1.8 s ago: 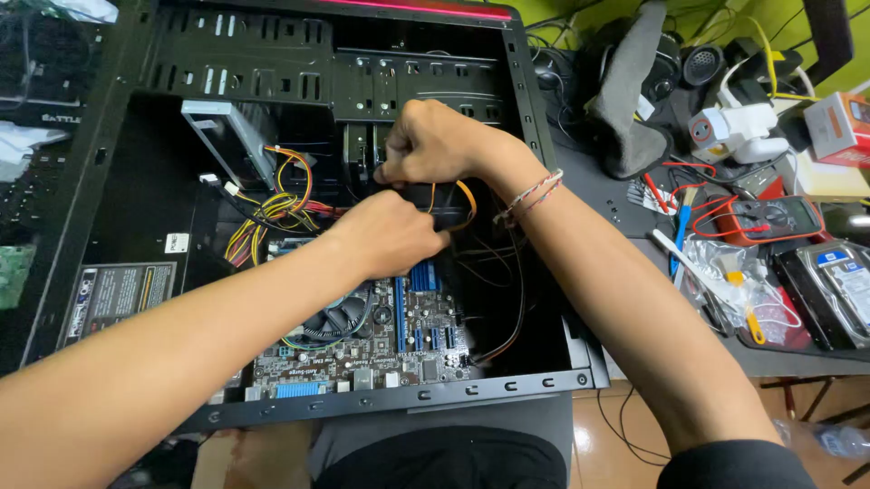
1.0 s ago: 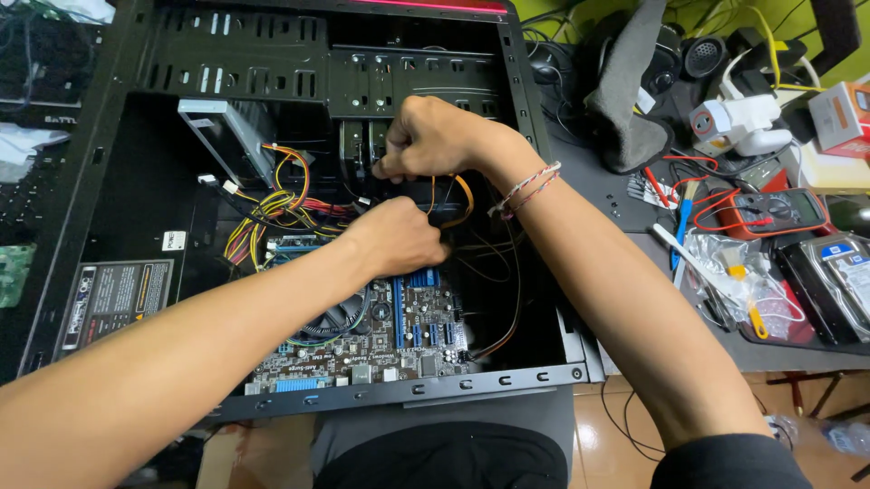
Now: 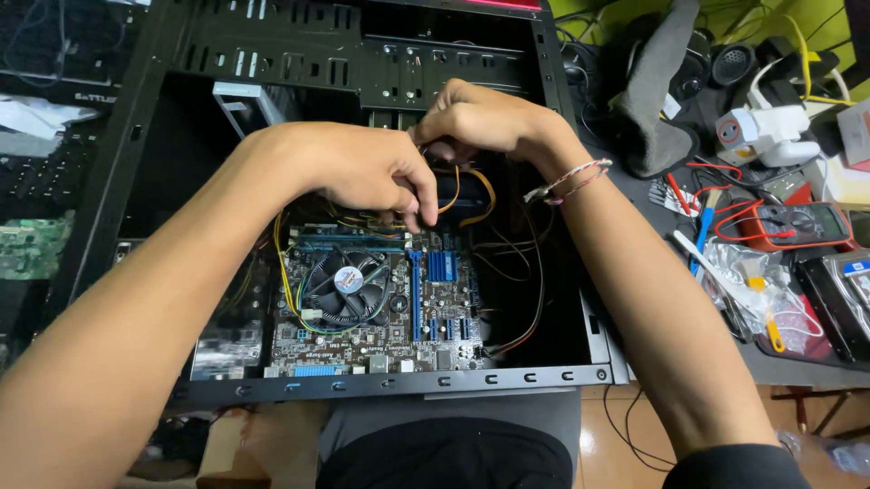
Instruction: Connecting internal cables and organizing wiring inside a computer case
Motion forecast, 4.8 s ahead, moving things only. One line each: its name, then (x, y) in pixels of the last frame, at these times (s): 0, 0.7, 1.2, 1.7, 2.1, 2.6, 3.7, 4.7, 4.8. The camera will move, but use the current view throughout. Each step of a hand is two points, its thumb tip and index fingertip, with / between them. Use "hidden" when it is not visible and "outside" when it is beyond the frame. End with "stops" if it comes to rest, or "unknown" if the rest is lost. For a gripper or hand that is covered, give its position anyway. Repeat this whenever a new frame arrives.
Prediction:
orange SATA cable: (478, 181) (471, 179) (469, 176) (470, 176) (483, 186) (493, 184) stops
black SATA cable: (443, 170) (435, 163) (437, 167) (436, 168) (454, 207) (468, 205) (467, 204) (466, 189) (472, 205)
left hand: (415, 203)/(429, 229) (425, 225)/(437, 231) (403, 225)/(394, 230) (398, 223)/(392, 228) (423, 233)/(438, 221) (444, 229)/(434, 217) (447, 218)/(433, 244) (451, 216)/(439, 234) (438, 215)/(446, 205)
right hand: (418, 143)/(455, 154) (416, 143)/(466, 126) (432, 151)/(461, 148) (431, 154)/(462, 151) (446, 201)/(463, 193) (457, 193)/(465, 187) (452, 192)/(465, 191) (453, 185)/(463, 185) (453, 163)/(463, 171)

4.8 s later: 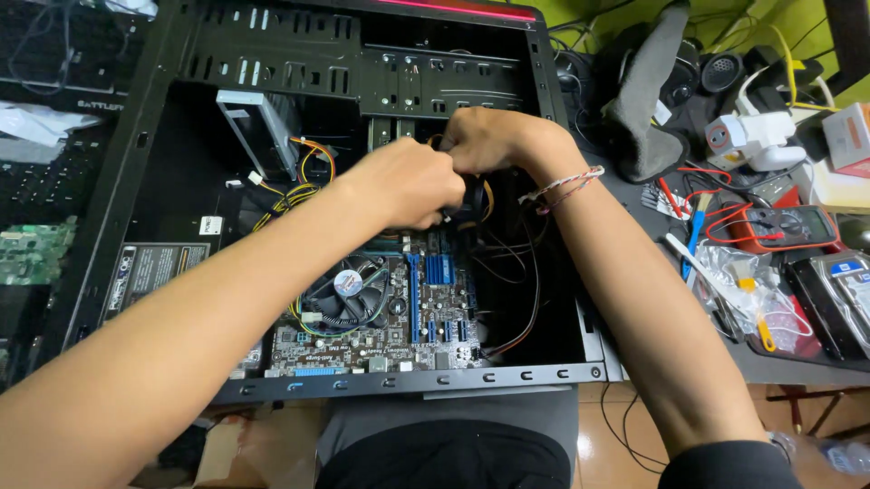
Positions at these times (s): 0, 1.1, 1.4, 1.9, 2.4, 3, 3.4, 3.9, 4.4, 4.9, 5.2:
orange SATA cable: (488, 190) (453, 189) (426, 198) (437, 175) (434, 156) (409, 159) (409, 159) (419, 119) (430, 177) (431, 207) (470, 200)
black SATA cable: (466, 206) (436, 215) (440, 211) (432, 208) (432, 198) (429, 206) (435, 208) (460, 145) (436, 199) (429, 215) (432, 210)
left hand: (433, 216)/(440, 206) (370, 241)/(364, 221) (380, 201)/(369, 201) (369, 200)/(345, 199) (356, 218)/(350, 211) (349, 237)/(343, 234) (404, 223)/(386, 229) (475, 220)/(476, 225) (364, 191)/(378, 192) (368, 165)/(357, 179) (399, 154)/(390, 160)
right hand: (448, 166)/(457, 173) (403, 134)/(435, 167) (433, 203)/(435, 200) (439, 172)/(476, 196) (427, 121)/(465, 135) outside/(499, 78) outside/(490, 78) (471, 6)/(473, 85) (426, 162)/(446, 177) (390, 217)/(451, 196) (396, 181)/(409, 183)

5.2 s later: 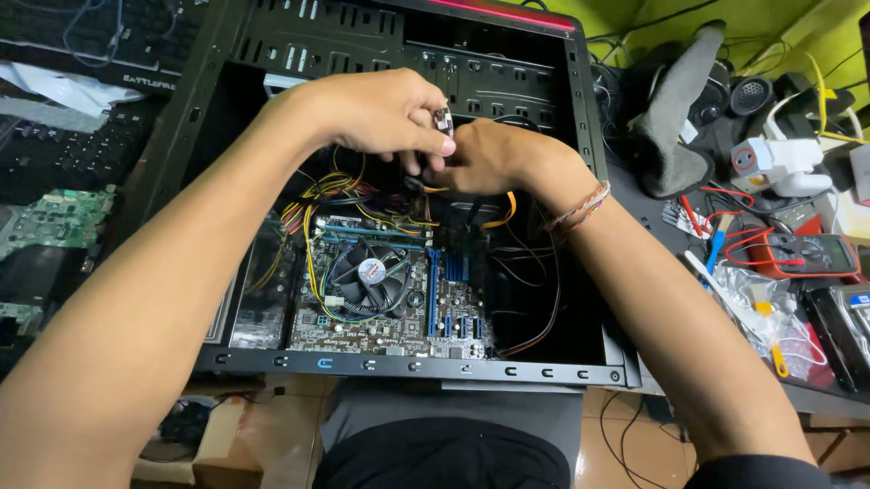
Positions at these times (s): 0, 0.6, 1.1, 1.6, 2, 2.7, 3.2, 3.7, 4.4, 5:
orange SATA cable: (506, 201) (469, 192) (467, 190) (466, 181) (465, 180) (482, 175) (520, 198) (508, 215) (496, 149) (493, 150)
black SATA cable: (470, 206) (446, 140) (454, 139) (510, 105) (514, 104) (502, 122) (484, 175) (519, 137) (502, 145) (516, 132)
bundle of multicolored power wires: (333, 187) (347, 207) (374, 205) (343, 191) (338, 187) (358, 195) (364, 194) (377, 199) (386, 213) (408, 219)
left hand: (448, 150)/(438, 154) (367, 215)/(343, 224) (385, 180)/(378, 166) (355, 175)/(352, 199) (329, 155)/(312, 176) (371, 169)/(368, 178) (379, 160)/(388, 151) (383, 193)/(373, 185) (417, 213)/(405, 209) (394, 209)/(405, 193)
right hand: (436, 176)/(446, 180) (475, 185)/(502, 201) (459, 182)/(487, 192) (483, 127)/(520, 110) (484, 116)/(521, 101) (485, 71)/(490, 127) (445, 156)/(451, 192) (477, 202)/(497, 202) (465, 220)/(502, 225) (490, 205)/(497, 201)

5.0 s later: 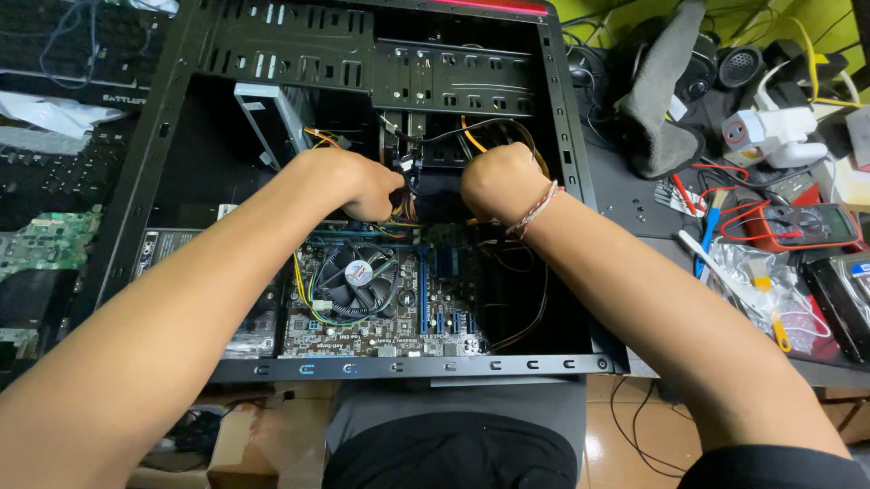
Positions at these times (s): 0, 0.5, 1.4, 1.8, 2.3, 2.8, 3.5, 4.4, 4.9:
orange SATA cable: (474, 141) (474, 138) (454, 172) (450, 164) (455, 162) (468, 155) (468, 141) (459, 175) (449, 183)
black SATA cable: (496, 121) (496, 117) (403, 60) (408, 57) (435, 48) (437, 111) (448, 103) (447, 114) (440, 133)
bundle of multicolored power wires: (387, 217) (384, 216) (301, 189) stops
left hand: (374, 208)/(387, 191) (376, 229)/(394, 193) (448, 185)/(433, 163) (455, 183)/(440, 201) (475, 173)/(432, 204) (489, 175)/(476, 186) (464, 139)/(491, 173) (460, 176)/(455, 196) (422, 187)/(416, 205)
right hand: (476, 197)/(482, 192) (486, 189)/(482, 189) (378, 84)/(454, 121) (387, 73)/(446, 155) (412, 58)/(429, 115) (394, 79)/(425, 129) (423, 30)/(433, 127) (474, 184)/(471, 176) (467, 187)/(462, 177)

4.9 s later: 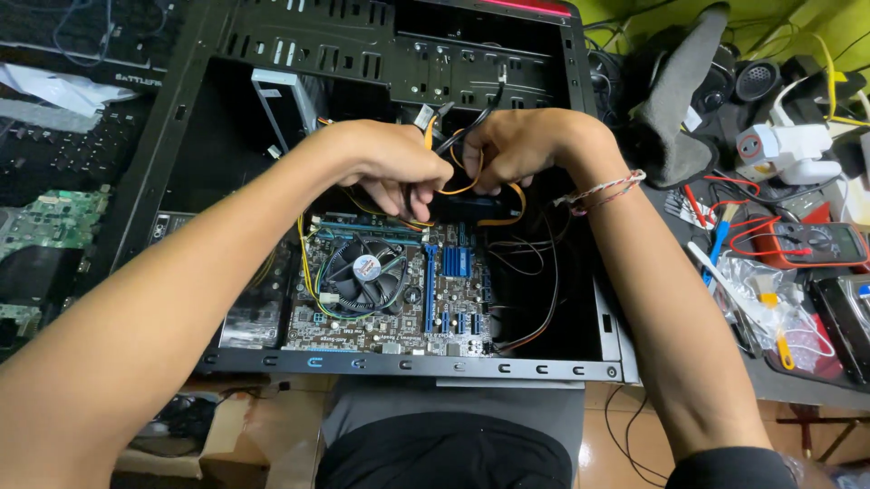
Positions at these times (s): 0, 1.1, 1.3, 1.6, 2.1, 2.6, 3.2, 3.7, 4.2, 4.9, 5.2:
orange SATA cable: (465, 186) (451, 178) (456, 175) (463, 168) (462, 146) (442, 114) (461, 140) (459, 147) (451, 158) stops
black SATA cable: (459, 136) (434, 144) (440, 144) (444, 145) (425, 163) (423, 135) (436, 152) (436, 160) (426, 165) stops
left hand: (439, 189)/(431, 207) (428, 196)/(403, 211) (433, 193)/(407, 211) (437, 191)/(411, 213) (446, 146)/(434, 189) (431, 86)/(433, 139) (439, 131)/(437, 164) (441, 139)/(432, 172) (309, 167)/(302, 182) (310, 208)/(296, 184) (310, 204)/(292, 182)
right hand: (482, 192)/(477, 181) (458, 215)/(455, 211) (469, 228)/(480, 227) (473, 230)/(496, 234) (442, 214)/(443, 215) (422, 185)/(448, 187) (447, 211)/(467, 216) (438, 212)/(471, 209) (441, 214)/(462, 211) (440, 221)/(455, 213) (448, 208)/(459, 204)

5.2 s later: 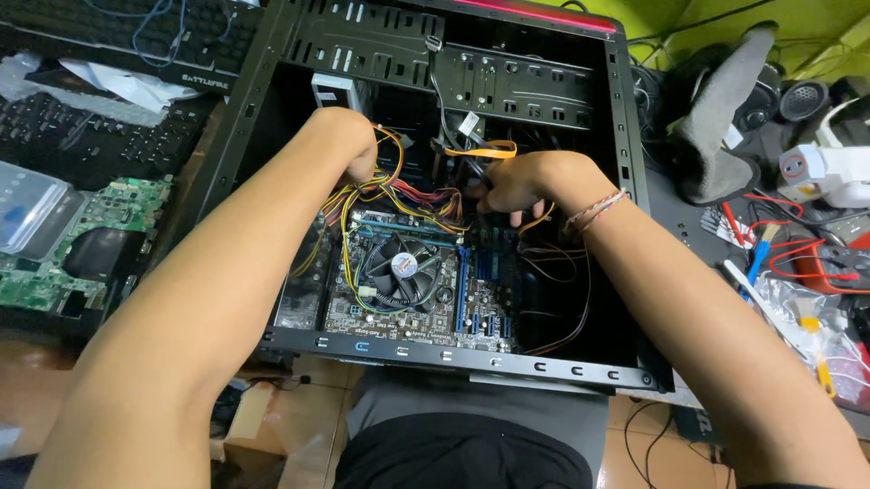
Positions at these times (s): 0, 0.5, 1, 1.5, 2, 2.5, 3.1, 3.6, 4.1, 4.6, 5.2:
orange SATA cable: (495, 153) (502, 156) (521, 145) (503, 179) (501, 227) (539, 192) (763, 85) (685, 108) outside outside (751, 89)
black SATA cable: (469, 163) (473, 163) (489, 164) (535, 154) (542, 141) (692, 21) outside outside outside outside (849, 204)
left hand: (353, 198)/(336, 176) (367, 192)/(335, 191) (389, 180)/(359, 174) (517, 219)/(476, 222) (503, 260)/(504, 211) (528, 257)/(526, 244) (687, 167)/(701, 174) (613, 191)/(632, 196) (785, 110)/(782, 109) (808, 163)/(812, 153) (728, 128)/(724, 120)
right hand: (487, 207)/(496, 205) (495, 210)/(509, 206) (529, 196)/(543, 209) (512, 211)/(559, 228) (533, 162)/(591, 212) (667, 31)/(753, 114) outside outside outside outside (843, 190)/(811, 212)

